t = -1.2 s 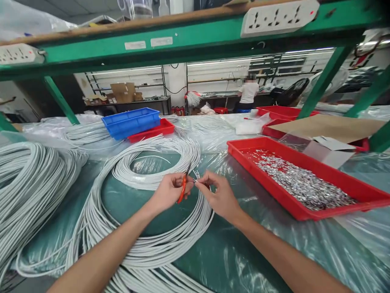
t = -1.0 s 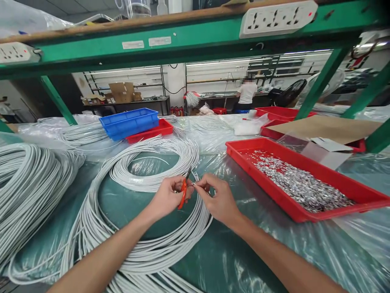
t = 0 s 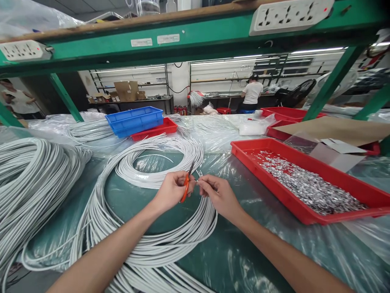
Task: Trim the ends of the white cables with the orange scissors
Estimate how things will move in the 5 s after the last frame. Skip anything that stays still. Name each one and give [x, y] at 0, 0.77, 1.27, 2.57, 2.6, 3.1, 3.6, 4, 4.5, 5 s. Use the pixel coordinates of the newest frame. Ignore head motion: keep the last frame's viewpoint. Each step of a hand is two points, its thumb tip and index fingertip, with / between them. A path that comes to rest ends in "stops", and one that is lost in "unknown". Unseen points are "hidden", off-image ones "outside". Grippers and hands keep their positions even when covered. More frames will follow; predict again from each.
orange scissors: [187, 184] [182, 186] [183, 183] [183, 173] [183, 173] [183, 176] [183, 174] [182, 176] [178, 175] [180, 179]
white cable: [213, 203] [215, 195] [215, 186] hidden hidden hidden hidden [216, 204] [201, 194] [207, 202]
left hand: [195, 187]/[194, 187] [183, 186]/[175, 188] [185, 184]/[176, 187] [184, 174]/[179, 180] [185, 174]/[179, 180] [187, 174]/[181, 178] [187, 174]/[180, 179] [186, 176]/[178, 181] [187, 170]/[183, 179] [194, 180]/[188, 182]
right hand: [199, 181]/[199, 190] [204, 172]/[204, 180] [210, 169]/[208, 170] outside outside [211, 192]/[215, 196] [214, 193]/[220, 196] [205, 189]/[216, 194] [184, 172]/[188, 177] [190, 180]/[191, 188]

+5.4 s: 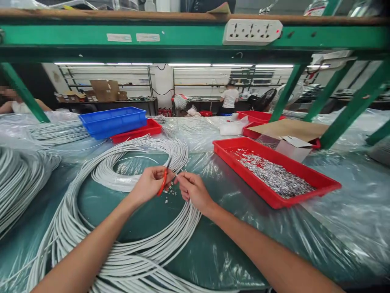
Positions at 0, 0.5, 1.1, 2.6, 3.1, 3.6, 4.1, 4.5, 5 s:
orange scissors: [165, 178] [165, 187] [165, 190] hidden hidden [164, 189] stops
left hand: [176, 176]/[171, 182] [167, 185]/[160, 189] [171, 190]/[164, 197] unknown

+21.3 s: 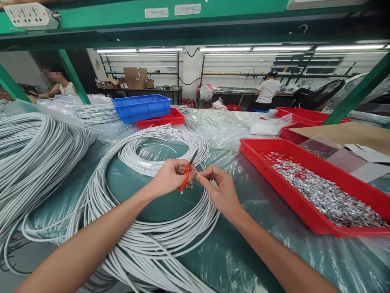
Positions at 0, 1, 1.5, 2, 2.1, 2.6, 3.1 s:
white cable: [214, 191] [218, 192] [215, 202] [213, 203] [213, 198] [210, 190] [212, 189]
right hand: [198, 174]/[201, 180] [201, 170]/[200, 175] [202, 168]/[203, 173] [198, 171]/[196, 174] [196, 171]/[195, 173] [195, 172]/[196, 174] [196, 169]/[199, 174]

